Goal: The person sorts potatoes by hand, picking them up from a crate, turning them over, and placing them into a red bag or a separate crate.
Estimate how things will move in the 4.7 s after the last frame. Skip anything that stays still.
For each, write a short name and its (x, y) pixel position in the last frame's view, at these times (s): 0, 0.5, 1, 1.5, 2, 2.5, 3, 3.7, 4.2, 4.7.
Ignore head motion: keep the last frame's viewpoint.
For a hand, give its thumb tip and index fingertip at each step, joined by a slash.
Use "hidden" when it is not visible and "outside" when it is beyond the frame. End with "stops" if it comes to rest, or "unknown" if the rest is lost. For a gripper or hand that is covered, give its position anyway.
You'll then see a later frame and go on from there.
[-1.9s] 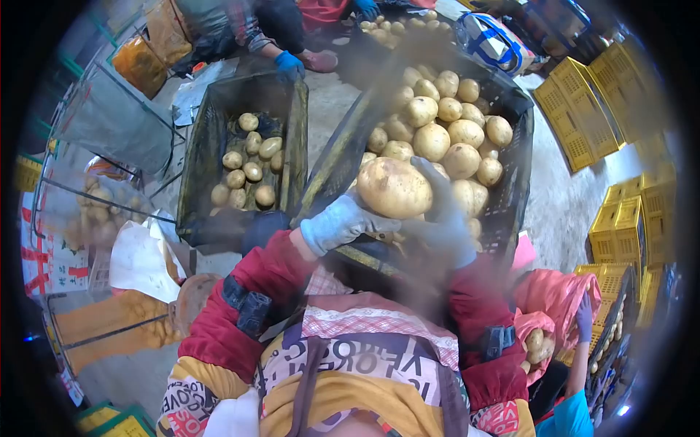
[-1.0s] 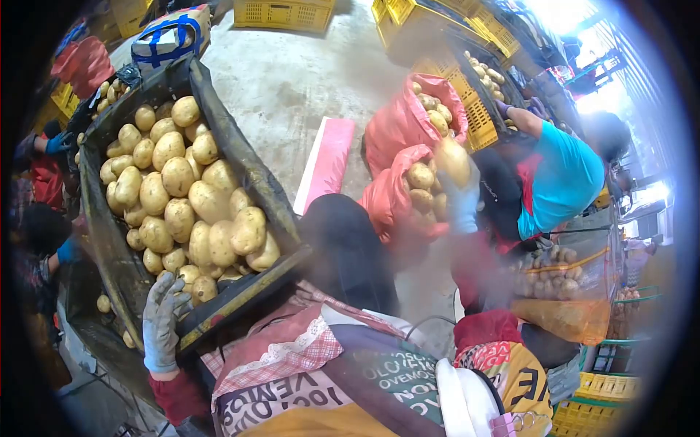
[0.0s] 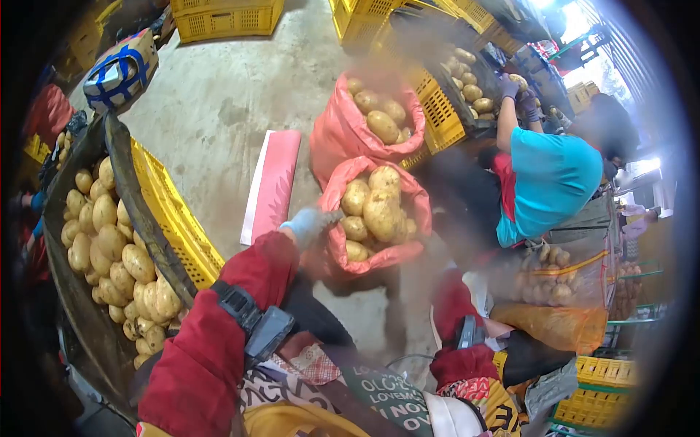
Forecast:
red bag of potatoes: (374, 216) (365, 227) (373, 226) (316, 249) stops
long oval potato: hidden hidden hidden hidden (133, 268) (94, 348) (99, 349) (94, 384) (108, 384) (108, 384)
oval yellow potato: hidden hidden hidden hidden hidden hidden hidden (146, 333) (109, 331) (94, 331)
left hand: (331, 228)/(339, 221) (313, 222)/(318, 213) (320, 213)/(320, 206) (104, 325)/(98, 296) (104, 361)/(101, 343) (101, 369)/(89, 345) (116, 371)/(85, 339) (96, 389)/(95, 378) (87, 377)/(69, 357) (103, 352)/(82, 329)
right hand: (418, 234)/(417, 228) (425, 225)/(424, 218) (437, 209)/(439, 196) (191, 250)/(176, 228) (135, 284)/(127, 246) (93, 334)/(93, 327) (110, 356)/(84, 319) (152, 341)/(147, 333) (112, 342)/(99, 310) (107, 338)/(96, 310)

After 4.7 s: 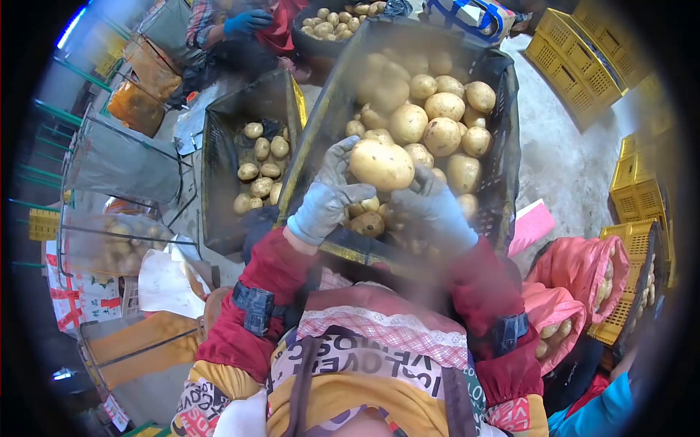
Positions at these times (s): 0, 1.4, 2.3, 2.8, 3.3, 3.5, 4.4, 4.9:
oval yellow potato: (381, 165) (243, 184) hidden hidden hidden hidden hidden hidden
speckled oval potato: hidden (414, 221) (398, 181) (398, 183) (353, 177) (269, 150) (247, 134) hidden
large pale potato: (399, 201) (399, 201) (399, 201) (399, 201) (399, 201) (406, 201) (398, 176) (395, 174)
left hand: (372, 191)/(361, 142) (241, 162)/(222, 150) (382, 199)/(377, 161) (380, 197)/(375, 161) (374, 204)/(355, 150) (283, 178)/(276, 148) (386, 200)/(383, 157) (388, 206)/(371, 145)
right hand: (396, 192)/(398, 157) (418, 225)/(428, 205) (427, 170)/(394, 176) (427, 171)/(398, 171) (427, 174)/(437, 155) (415, 191)/(426, 177) (435, 154)/(403, 158) (420, 176)/(404, 150)

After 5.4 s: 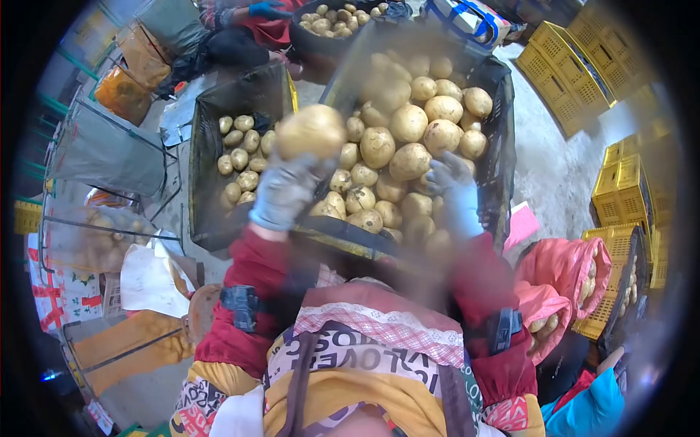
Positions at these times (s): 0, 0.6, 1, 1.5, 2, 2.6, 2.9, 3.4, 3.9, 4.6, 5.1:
large pale potato: (311, 133) (339, 157) (387, 173) (389, 178) (368, 163) hidden hidden hidden hidden hidden hidden
large tan potato: (410, 162) (410, 162) (410, 162) (410, 162) (410, 162) (410, 162) (414, 160) (391, 161) (389, 176) (386, 174) (378, 176)
left hand: (312, 160)/(302, 127) (349, 193)/(319, 133) (395, 202)/(367, 147) (389, 206)/(379, 160) (365, 193)/(365, 159) (342, 129)/(339, 112) (423, 180)/(420, 150) (396, 177)/(385, 131) (377, 207)/(372, 144) (373, 191)/(376, 154) (372, 197)/(368, 146)
right hand: (430, 169)/(442, 151) (413, 170)/(406, 160) (412, 170)/(404, 160) (400, 200)/(410, 154) (428, 169)/(419, 150) (462, 157)/(458, 153) (471, 154)/(465, 150) (434, 166)/(411, 168) (428, 165)/(400, 162) (431, 171)/(406, 174) (404, 198)/(412, 147)

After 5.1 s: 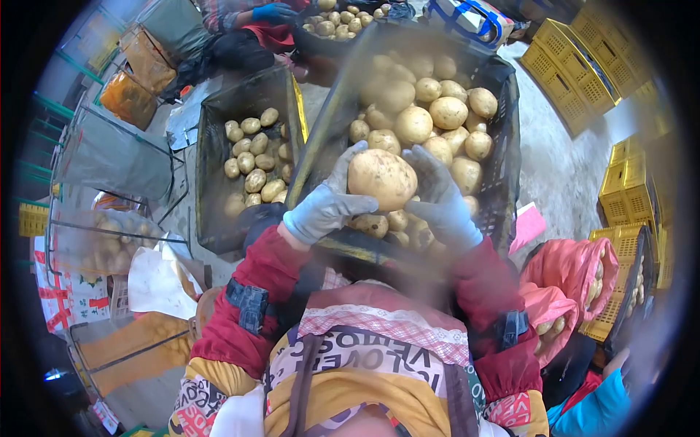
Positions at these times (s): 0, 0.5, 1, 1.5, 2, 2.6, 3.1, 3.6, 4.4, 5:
large tan potato: (382, 179) (231, 158) hidden hidden hidden hidden hidden hidden hidden hidden
small yellow potato: (380, 117) (380, 117) (373, 116) (241, 132) (241, 132) (241, 132) (241, 132) hidden hidden hidden
plump yellow potato: (383, 142) (383, 142) (383, 142) (387, 151) (404, 145) (391, 173) (376, 164) hidden hidden hidden
round spotted potato: (436, 151) (436, 151) (436, 151) (436, 151) (436, 151) (436, 151) (436, 151) (436, 151) (409, 150) (397, 179)
left hand: (375, 201)/(371, 150) (239, 176)/(235, 158) (375, 129)/(376, 106) (389, 164)/(388, 127) (394, 135)/(403, 135) (380, 197)/(382, 140) (370, 185)/(379, 147) (314, 125)/(317, 97) (412, 184)/(404, 123) (391, 210)/(392, 151)
right hand: (408, 201)/(415, 150) (441, 166)/(437, 158) (444, 163)/(438, 156) (452, 157)/(442, 154) (444, 162)/(433, 163) (428, 176)/(395, 180) (414, 186)/(415, 152) (384, 228)/(385, 211) (400, 192)/(395, 186) (401, 204)/(411, 151)

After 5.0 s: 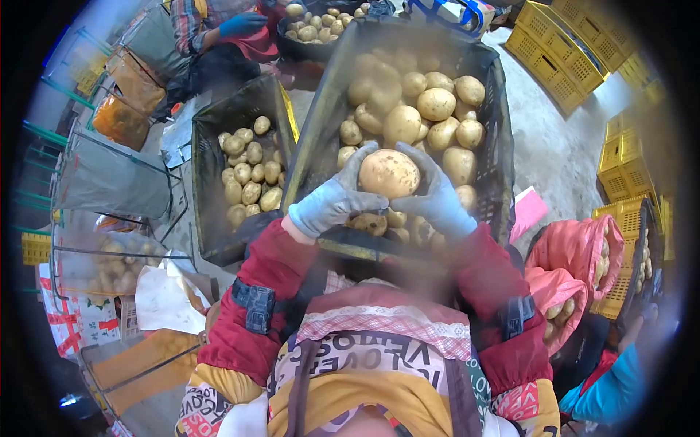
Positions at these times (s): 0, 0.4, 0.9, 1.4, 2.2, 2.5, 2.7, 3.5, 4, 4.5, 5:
red bag of potatoes: (555, 307) (555, 307) (555, 307) (555, 307) (529, 310) (554, 311) (547, 309) (560, 300) stops
round spotted potato: (388, 175) (379, 166) (384, 169) (580, 284) (564, 324) (564, 324) (564, 324) hidden hidden hidden hidden
large round potato: (401, 126) (401, 126) (401, 126) (401, 126) (401, 126) (401, 126) (401, 126) (401, 124) (408, 156) (390, 181) (393, 171)
left hand: (384, 206)/(380, 148) (349, 170)/(386, 163) (384, 198)/(365, 135) (389, 226)/(400, 197) (376, 224)/(381, 206) (382, 225)/(386, 209) (383, 222)/(385, 207) (349, 171)/(356, 164) (368, 181)/(357, 159) (372, 199)/(358, 145) (381, 201)/(379, 156)
right hand: (394, 200)/(400, 145) (402, 188)/(402, 148) (388, 201)/(396, 145) (574, 293)/(589, 276) (527, 357)/(522, 355) (572, 351)/(570, 349) (557, 345)/(556, 345) (394, 142)/(404, 104) (405, 146)/(388, 140) (423, 160)/(382, 177) (407, 182)/(410, 138)

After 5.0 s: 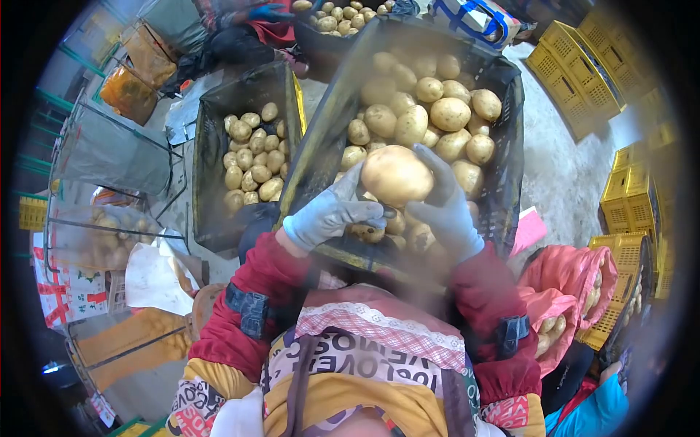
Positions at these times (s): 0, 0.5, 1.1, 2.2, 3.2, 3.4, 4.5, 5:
large round potato: (397, 176) (241, 123) (231, 116) stops
pale oval potato: (411, 126) (411, 126) (418, 117) (377, 186) hidden hidden hidden hidden
oval tan potato: (381, 120) (381, 120) (381, 120) (381, 120) (378, 121) (378, 118) (369, 164) (363, 153)
left hand: (382, 213)/(386, 165) (225, 130)/(254, 114) (428, 138)/(406, 98) (373, 213)/(372, 154) (388, 143)/(397, 110) (382, 140)/(396, 113) (376, 173)/(357, 151) (363, 154)/(358, 141)
right hand: (411, 196)/(420, 149) (426, 174)/(425, 167) (447, 155)/(444, 151) (394, 208)/(399, 159) (417, 171)/(422, 156) (404, 187)/(405, 169) (392, 363)/(373, 354) outside

